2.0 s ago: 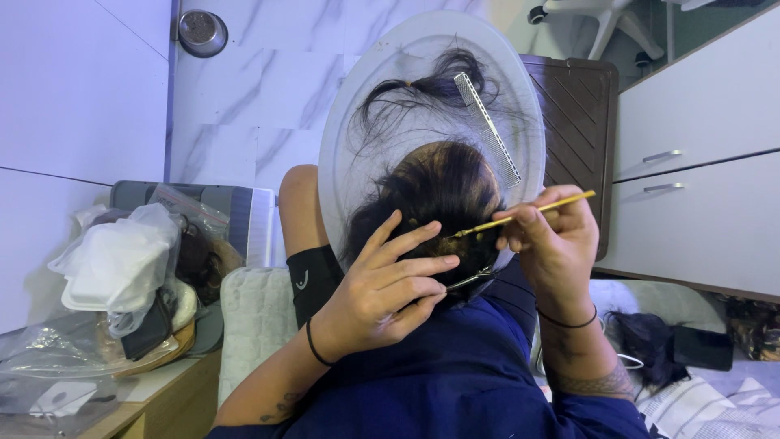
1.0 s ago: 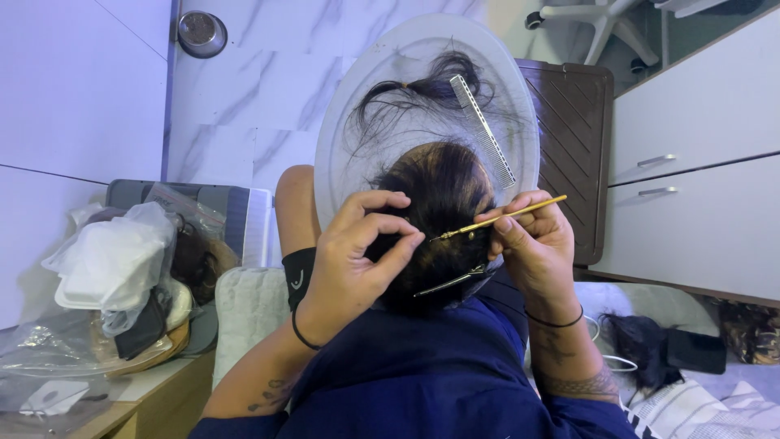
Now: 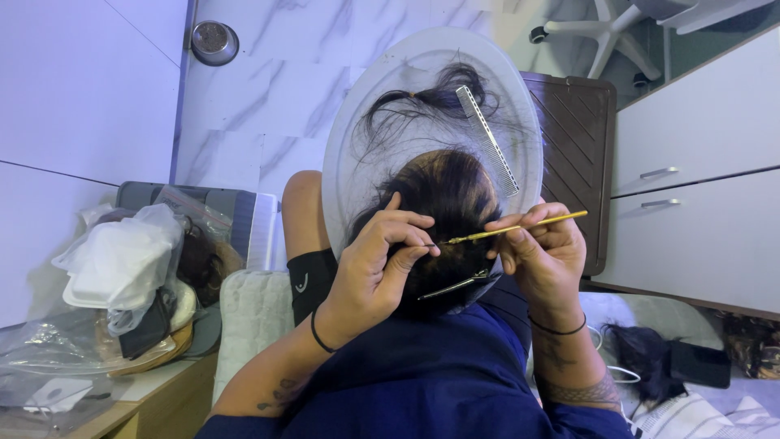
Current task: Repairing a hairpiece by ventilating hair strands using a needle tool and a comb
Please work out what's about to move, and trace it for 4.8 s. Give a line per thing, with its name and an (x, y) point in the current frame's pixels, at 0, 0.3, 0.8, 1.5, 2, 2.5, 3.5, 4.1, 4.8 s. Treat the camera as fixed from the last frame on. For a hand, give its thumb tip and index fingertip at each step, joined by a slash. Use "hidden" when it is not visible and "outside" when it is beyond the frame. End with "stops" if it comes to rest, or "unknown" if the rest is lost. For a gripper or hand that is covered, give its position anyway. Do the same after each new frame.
gold ventilating needle tool: (516, 227) (520, 231) (543, 162) (525, 223) (522, 226) (503, 219) (511, 218) (520, 229) (561, 180)
left hand: (423, 243)/(423, 248) (421, 239)/(422, 243) (413, 248)/(407, 246) (449, 294)/(443, 296) (446, 292)/(443, 296) (441, 293)/(438, 297) (422, 241)/(420, 246) (424, 238)/(422, 243) (446, 296)/(442, 302)
right hand: (514, 229)/(532, 218) (525, 227)/(538, 224) (546, 159)/(558, 159) (526, 226)/(541, 221) (521, 230)/(539, 224) (503, 218)/(514, 212) (513, 220)/(529, 206) (520, 227)/(538, 224) (557, 177)/(562, 181)

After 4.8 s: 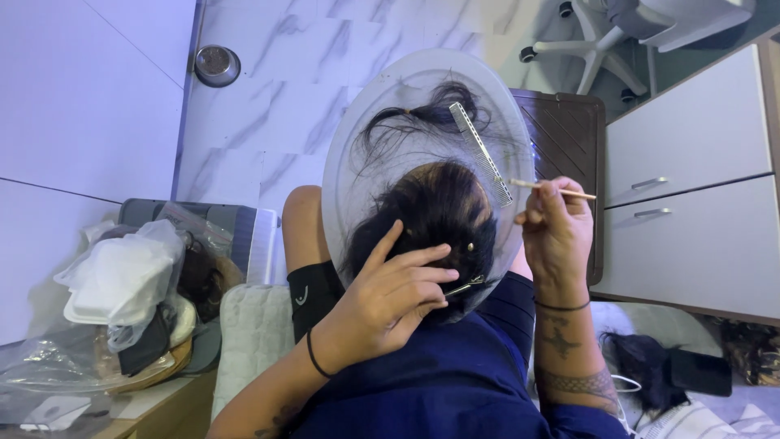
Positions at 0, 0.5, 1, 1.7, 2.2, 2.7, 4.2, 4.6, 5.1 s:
gold ventilating needle tool: (552, 189) (513, 234) (505, 228) (496, 229) (504, 225) (509, 231) (512, 232) (496, 224) (495, 226)
left hand: (443, 301)/(439, 306) (441, 299)/(437, 304) (441, 299)/(437, 304) (418, 253)/(411, 250) (417, 251)/(415, 256) (417, 250)/(417, 255) (451, 296)/(446, 301) (449, 297)/(444, 300) (420, 251)/(414, 249)
right hand: (548, 186)/(552, 190) (508, 239)/(525, 233) (507, 230)/(516, 225) (494, 230)/(502, 220) (504, 225)/(516, 213) (507, 229)/(522, 224) (508, 237)/(525, 231) (497, 226)/(509, 217) (493, 228)/(503, 216)

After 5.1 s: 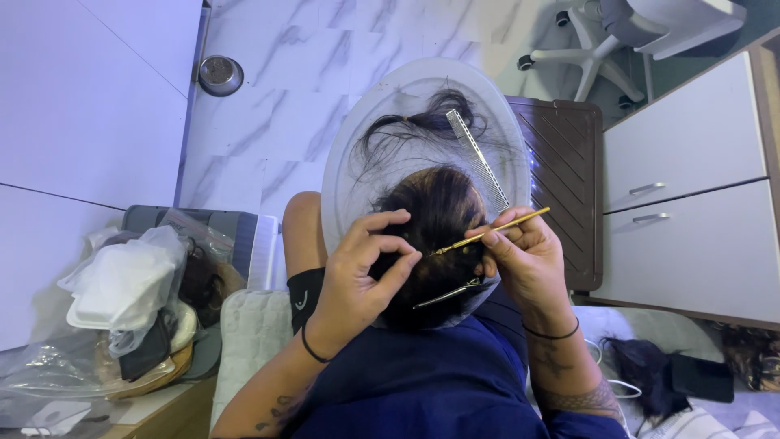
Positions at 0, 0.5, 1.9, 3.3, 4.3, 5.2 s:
gold ventilating needle tool: (491, 230) (493, 230) (544, 173) (509, 241) (496, 239) (503, 233)
left hand: (417, 254)/(410, 252) (403, 250)/(402, 257) (418, 258)/(416, 263) (439, 299)/(433, 304) (423, 276)/(416, 273) (413, 250)/(411, 255)
right hand: (490, 232)/(499, 221) (490, 231)/(500, 221) (546, 168)/(555, 171) (503, 245)/(517, 240) (494, 240)/(504, 230) (504, 234)/(517, 222)

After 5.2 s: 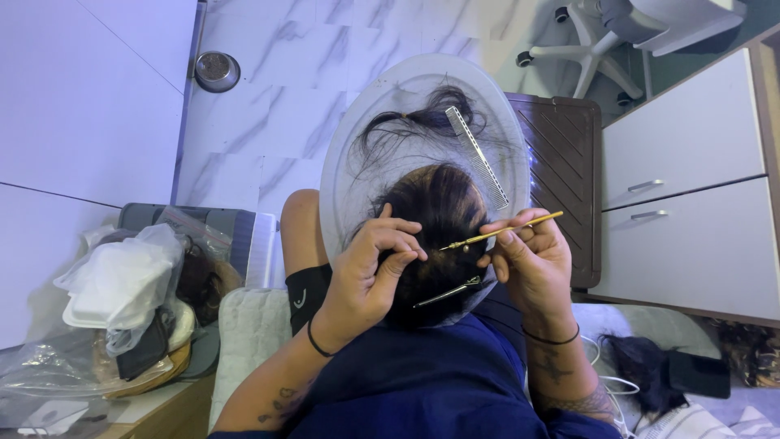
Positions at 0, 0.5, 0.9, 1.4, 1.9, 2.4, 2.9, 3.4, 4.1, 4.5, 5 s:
gold ventilating needle tool: (503, 230) (508, 239) (523, 191) (510, 235) (509, 238) (494, 233) (492, 233) (501, 226) (513, 236) (527, 183) (522, 230)
left hand: (413, 249)/(411, 254) (415, 252)/(415, 256) (418, 258)/(414, 261) (441, 297)/(433, 298) (438, 297)/(431, 298) (423, 280)/(418, 281) (413, 245)/(407, 245) (417, 251)/(415, 256) (415, 250)/(413, 257) (416, 263)/(412, 266) (439, 300)/(431, 304)
right hand: (504, 232)/(517, 219) (508, 236)/(523, 232) (523, 186)/(538, 185) (512, 232)/(521, 225) (504, 242)/(519, 233) (492, 233)/(500, 225) (492, 234)/(499, 224) (501, 226)/(513, 215) (512, 234)/(525, 233) (531, 180)/(541, 181) (529, 227)/(531, 227)

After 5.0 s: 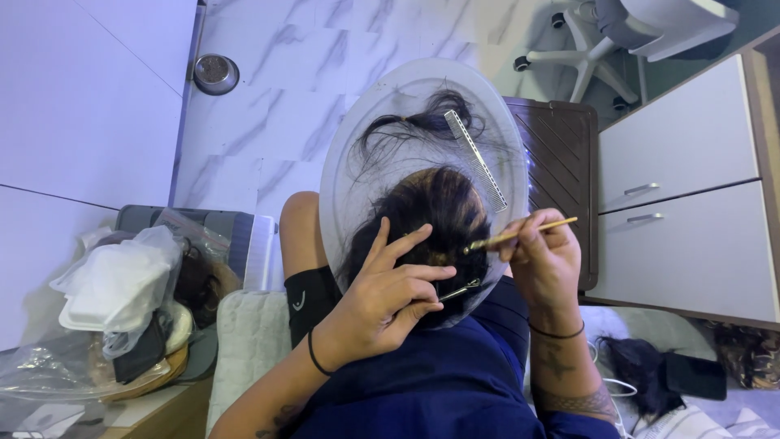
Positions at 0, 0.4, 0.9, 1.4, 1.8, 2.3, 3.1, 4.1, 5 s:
gold ventilating needle tool: (520, 233) (507, 239) (494, 234) (491, 238) (491, 239) (500, 231) (510, 205) (507, 240) (491, 238)
left hand: (439, 302)/(431, 306) (438, 302)/(430, 306) (440, 303)/(431, 306) (418, 263)/(411, 260) (399, 239)/(391, 243) (407, 249)/(405, 254) (414, 252)/(410, 259) (446, 300)/(438, 303) (423, 264)/(414, 261)
right hand: (527, 230)/(529, 230) (502, 244)/(519, 238) (498, 233)/(508, 227) (490, 239)/(501, 228) (490, 238)/(499, 230) (499, 232)/(512, 221) (506, 203)/(520, 199) (503, 245)/(518, 240) (493, 238)/(501, 230)

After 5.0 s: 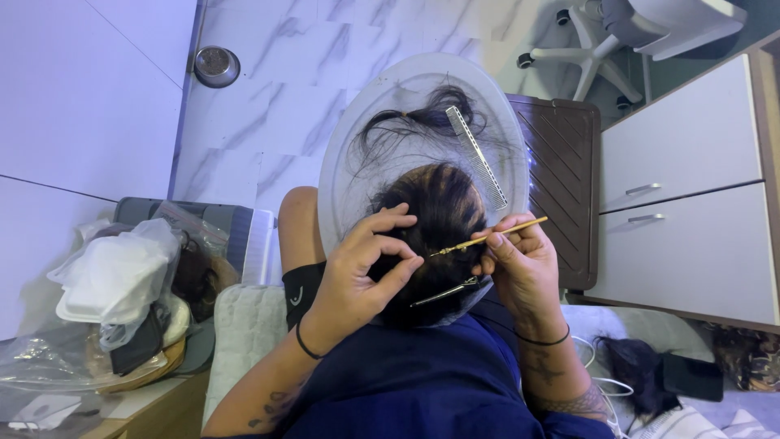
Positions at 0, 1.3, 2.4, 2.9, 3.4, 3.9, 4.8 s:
gold ventilating needle tool: (491, 235) (506, 232) (514, 238) (554, 195) (546, 198) (507, 241) (493, 236)
left hand: (422, 259)/(413, 257) (422, 250)/(416, 258) (403, 249)/(399, 257) (405, 258)/(400, 263) (427, 305)/(427, 308) (445, 303)/(433, 302) (424, 272)/(417, 269)
right hand: (493, 235)/(501, 227) (506, 231)/(520, 222) (517, 237)/(530, 235) (553, 188)/(556, 194) (550, 195)/(547, 201) (507, 244)/(521, 239) (490, 238)/(502, 226)

